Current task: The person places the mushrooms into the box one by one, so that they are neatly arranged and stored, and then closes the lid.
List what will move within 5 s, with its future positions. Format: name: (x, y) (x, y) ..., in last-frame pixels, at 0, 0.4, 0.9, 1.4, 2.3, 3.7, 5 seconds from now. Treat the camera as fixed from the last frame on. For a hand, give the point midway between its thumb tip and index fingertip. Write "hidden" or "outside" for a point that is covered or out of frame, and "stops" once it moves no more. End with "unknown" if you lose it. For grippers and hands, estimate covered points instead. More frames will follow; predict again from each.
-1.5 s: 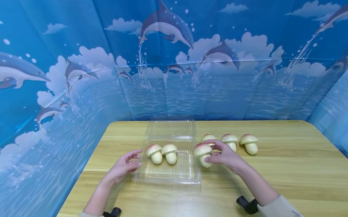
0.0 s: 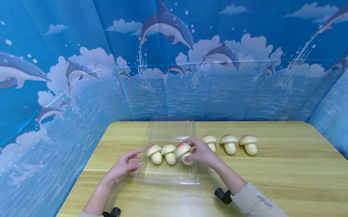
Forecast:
right hand: (189, 151) (186, 153) (188, 157) (187, 153) (187, 150) (206, 146) (244, 148)

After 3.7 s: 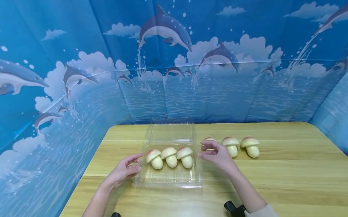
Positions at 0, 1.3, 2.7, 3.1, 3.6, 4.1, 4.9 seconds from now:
right hand: (206, 148) (245, 150) (263, 149) (262, 145) (259, 143) (258, 144) (261, 147)

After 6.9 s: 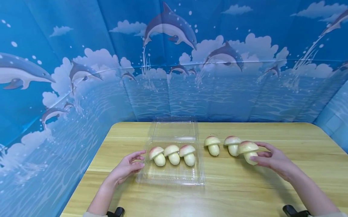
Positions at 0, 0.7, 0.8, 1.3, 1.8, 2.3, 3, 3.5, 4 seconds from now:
cream mushroom with red-tipped cap: (249, 151) (237, 152) (234, 153) (220, 154) (206, 156) (191, 158) (172, 165) (162, 169) (157, 169)
right hand: (258, 151) (246, 150) (244, 151) (230, 152) (214, 153) (199, 157) (179, 163) (170, 167) (165, 168)

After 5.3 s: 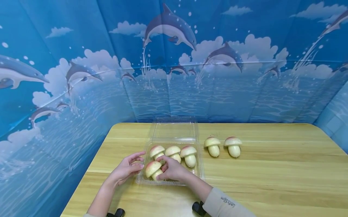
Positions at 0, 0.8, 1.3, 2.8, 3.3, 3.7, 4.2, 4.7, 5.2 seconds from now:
right hand: (161, 170) (162, 170) (164, 169) (170, 169) (177, 166) (185, 161) (205, 155) (229, 151) (244, 148)

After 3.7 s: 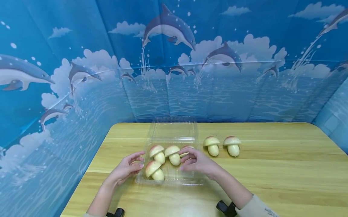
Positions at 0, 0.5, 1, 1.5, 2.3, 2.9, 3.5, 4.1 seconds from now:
right hand: (185, 161) (205, 155) (228, 150) (243, 147) (246, 147) (241, 144) stops

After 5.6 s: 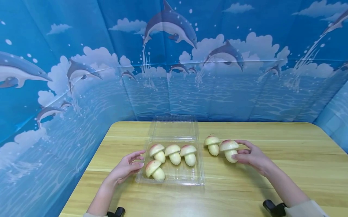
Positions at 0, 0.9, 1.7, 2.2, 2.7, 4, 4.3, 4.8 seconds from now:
cream mushroom with red-tipped cap: (230, 150) (219, 154) (207, 159) (196, 160) (188, 161) (173, 165) (172, 166) (171, 168)
right hand: (239, 148) (228, 152) (217, 156) (206, 157) (198, 159) (180, 164) (179, 165) (178, 167)

